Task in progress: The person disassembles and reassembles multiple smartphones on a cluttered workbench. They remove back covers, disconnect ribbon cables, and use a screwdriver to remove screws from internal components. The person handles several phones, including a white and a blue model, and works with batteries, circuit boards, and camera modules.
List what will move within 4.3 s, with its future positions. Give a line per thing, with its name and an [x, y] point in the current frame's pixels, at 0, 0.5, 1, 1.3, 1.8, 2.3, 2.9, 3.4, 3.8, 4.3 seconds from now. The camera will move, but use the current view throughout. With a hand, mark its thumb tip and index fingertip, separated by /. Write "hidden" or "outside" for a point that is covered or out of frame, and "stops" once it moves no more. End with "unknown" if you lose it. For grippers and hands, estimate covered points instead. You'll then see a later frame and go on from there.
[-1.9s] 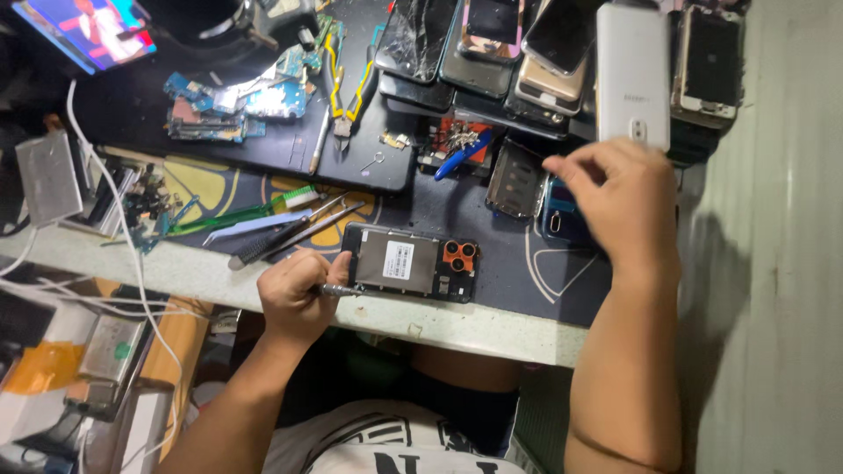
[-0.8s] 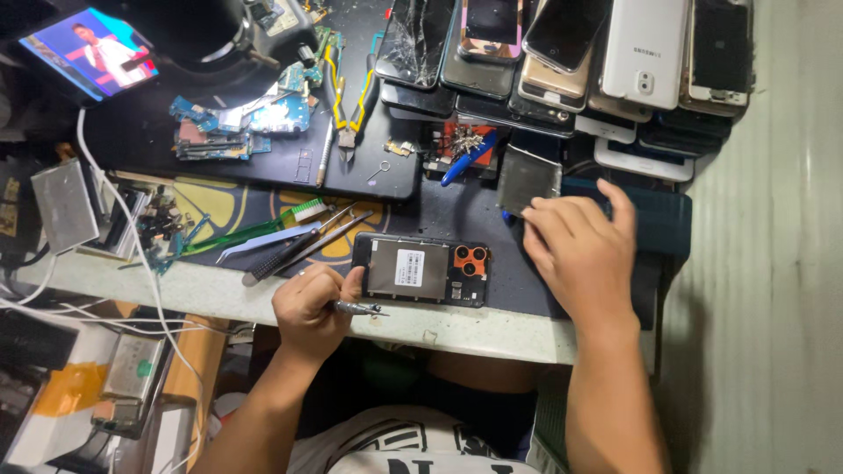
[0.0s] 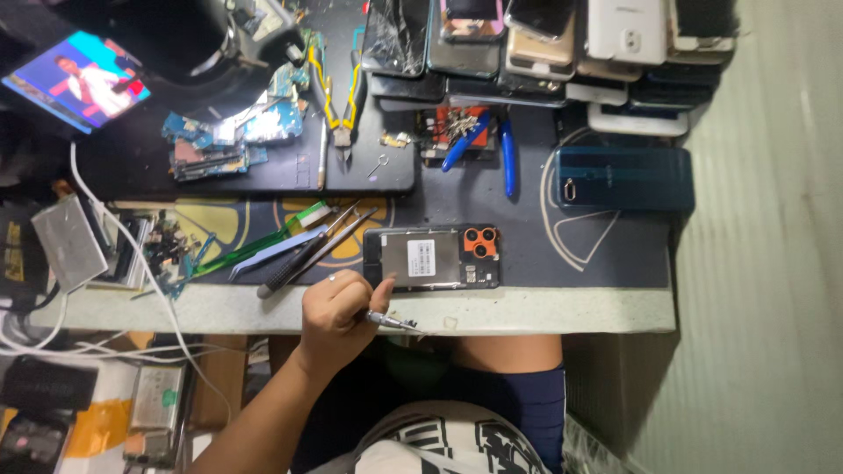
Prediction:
opened phone with orange camera module: [432, 258] [432, 258] [432, 258] [432, 258] [432, 258] [432, 258] [414, 260] [416, 268] [435, 266] [435, 266]
red-capped precision screwdriver: [387, 320] [390, 318] [382, 320] [380, 318] [383, 320] [392, 317] [352, 250] [344, 250] [392, 219] [401, 187]
left hand: [392, 282]/[359, 310] [390, 280]/[357, 308] [387, 280]/[358, 308] [383, 276]/[356, 308] [384, 281]/[356, 312] [387, 275]/[357, 309] [361, 255]/[338, 262] [349, 259]/[325, 255] [406, 221]/[382, 217] [410, 190]/[392, 154]
right hand: [552, 458]/[556, 446] [551, 440]/[551, 432] [536, 344]/[533, 332] [554, 146]/[558, 138] [546, 167]/[549, 166] [504, 188]/[511, 186] [449, 292]/[422, 224] [447, 270]/[430, 218] [453, 212]/[444, 198] [479, 231]/[465, 216]

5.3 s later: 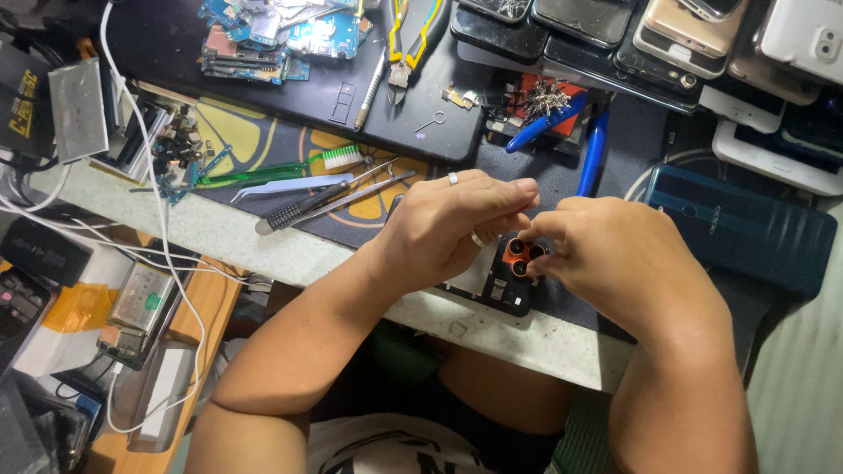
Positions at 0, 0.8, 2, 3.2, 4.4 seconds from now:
red-capped precision screwdriver: [516, 217] [527, 213] [511, 210] [516, 204] [480, 182]
left hand: [510, 217]/[529, 183] [509, 224]/[538, 184] [508, 220]/[531, 183] [499, 212]/[530, 176] [493, 196]/[458, 141]
right hand: [523, 269]/[524, 240] [513, 266]/[518, 238] [512, 262]/[524, 234] [558, 172]/[557, 156] [512, 227]/[527, 203]

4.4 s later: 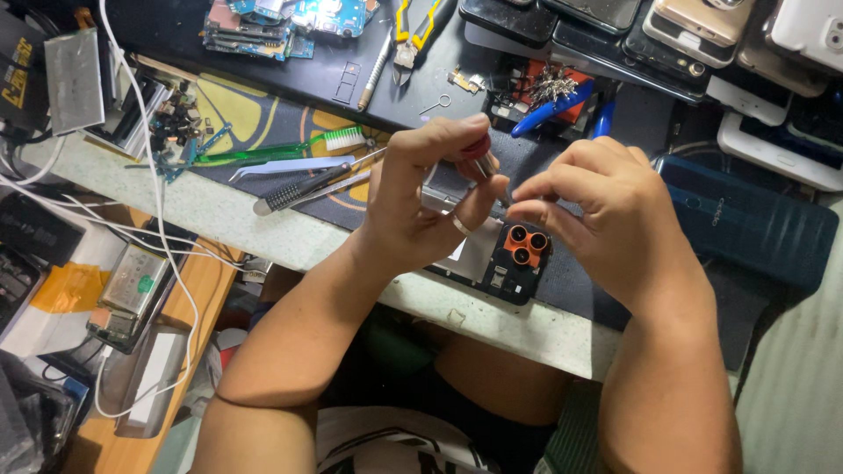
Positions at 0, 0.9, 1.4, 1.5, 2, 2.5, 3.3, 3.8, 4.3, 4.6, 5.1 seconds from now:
red-capped precision screwdriver: [485, 166] [485, 177] [481, 178] [479, 179] [479, 180] [485, 182] [519, 191] [506, 184] [515, 179] [512, 188] [513, 191]
left hand: [497, 181]/[464, 122] [487, 182]/[490, 140] [474, 185]/[490, 145] [474, 185]/[488, 145] [473, 186]/[487, 148] [479, 189]/[494, 152] [513, 204]/[530, 160] [499, 187]/[520, 151] [507, 194]/[525, 152] [501, 203]/[524, 162] [507, 214]/[532, 171]
right hand: [514, 216]/[530, 192] [573, 225]/[562, 221] [552, 247]/[561, 243] [555, 248]/[565, 246] [560, 250]/[569, 250] [503, 273]/[517, 222] [501, 288]/[528, 220] [584, 185]/[639, 94] [561, 264]/[557, 196] [616, 190]/[611, 156] [568, 198]/[544, 176]

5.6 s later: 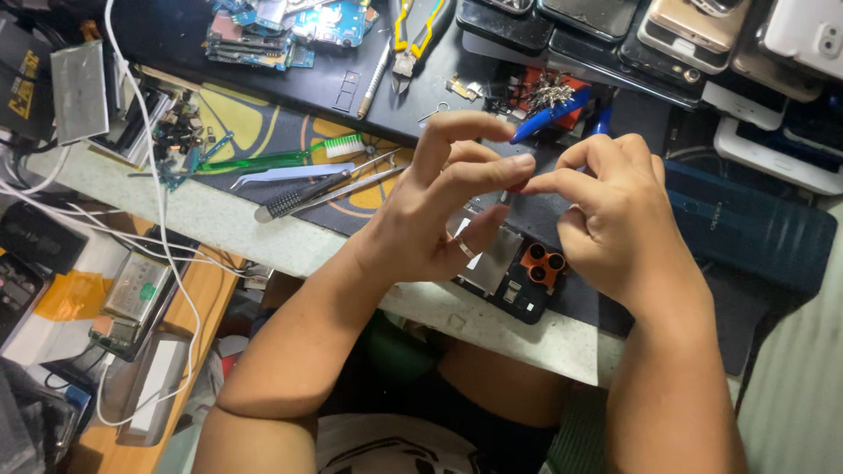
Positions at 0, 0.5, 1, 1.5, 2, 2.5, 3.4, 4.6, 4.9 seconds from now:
red-capped precision screwdriver: [508, 194] [511, 190] [490, 181] [480, 169] [478, 170] [487, 175] [484, 169] [477, 172] [467, 169]
left hand: [501, 202]/[521, 162] [510, 202]/[525, 157] [509, 198]/[483, 140] [501, 183]/[472, 124] [491, 174]/[489, 131] [489, 180]/[495, 139] [495, 187]/[495, 137] [481, 183]/[485, 135] [485, 180]/[465, 129]
right hand: [572, 212]/[533, 189] [567, 213]/[530, 183] [510, 232]/[513, 210] [515, 220]/[518, 203] [501, 251]/[506, 219] [500, 252]/[505, 220] [500, 251]/[507, 221] [497, 251]/[504, 221] [497, 241]/[503, 213]

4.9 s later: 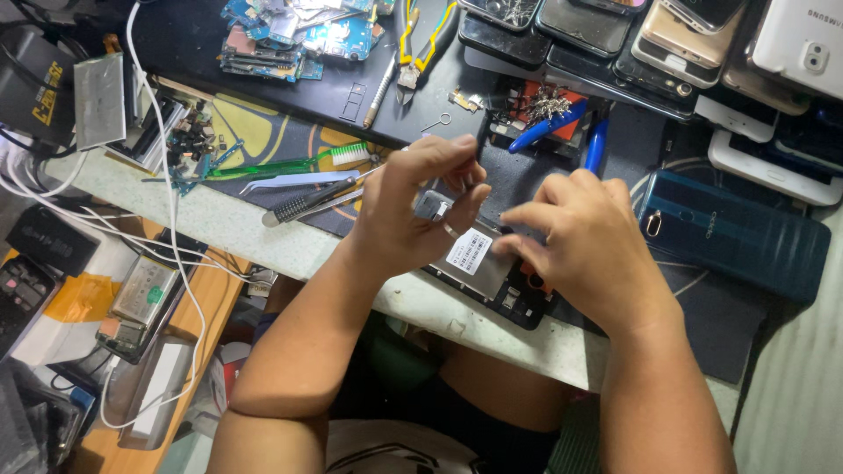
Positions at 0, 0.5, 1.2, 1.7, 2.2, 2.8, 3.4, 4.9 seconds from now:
opened phone with orange camera module: [483, 265] [483, 265] [483, 265] [483, 265] [465, 255] [467, 257] [467, 258] [477, 261]
red-capped precision screwdriver: [468, 178] [475, 178] [466, 178] [461, 167] [437, 166] [438, 165] [443, 176] [436, 184]
left hand: [486, 189]/[466, 140] [490, 186]/[481, 137] [483, 185]/[455, 136] [481, 183]/[441, 126] [452, 174]/[439, 129] [450, 176]/[443, 128] [464, 204]/[444, 138] [440, 182]/[435, 149]
right hand: [497, 249]/[503, 221] [496, 244]/[498, 217] [493, 242]/[495, 214] [492, 222]/[503, 213] [466, 288]/[460, 215] [468, 296]/[463, 218] [469, 298]/[468, 220] [486, 233]/[485, 206]

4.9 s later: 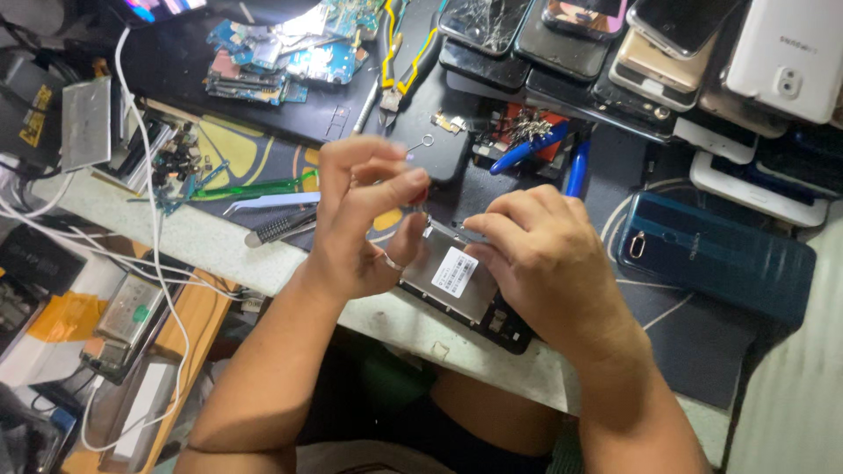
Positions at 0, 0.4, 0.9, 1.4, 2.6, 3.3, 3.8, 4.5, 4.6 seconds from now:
opened phone with orange camera module: [461, 282] [462, 280] [461, 282] [460, 282] [450, 273] [466, 270] [480, 279] stops
red-capped precision screwdriver: [419, 205] [417, 205] [408, 188] [413, 188] [403, 219] [443, 196] [425, 205] [424, 210] [425, 212]
left hand: [423, 203]/[416, 173] [426, 204]/[416, 169] [419, 200]/[368, 149] [425, 204]/[372, 148] [414, 225]/[391, 191] [451, 211]/[448, 166] [435, 219]/[422, 171] [432, 213]/[424, 181] [430, 211]/[422, 180]
right hand: [471, 253]/[470, 227] [476, 254]/[472, 222] [465, 253]/[468, 229] [454, 255]/[472, 235] [445, 313]/[445, 221] [458, 304]/[468, 227] [503, 230]/[498, 202] [514, 212]/[522, 200] [510, 216]/[516, 202]

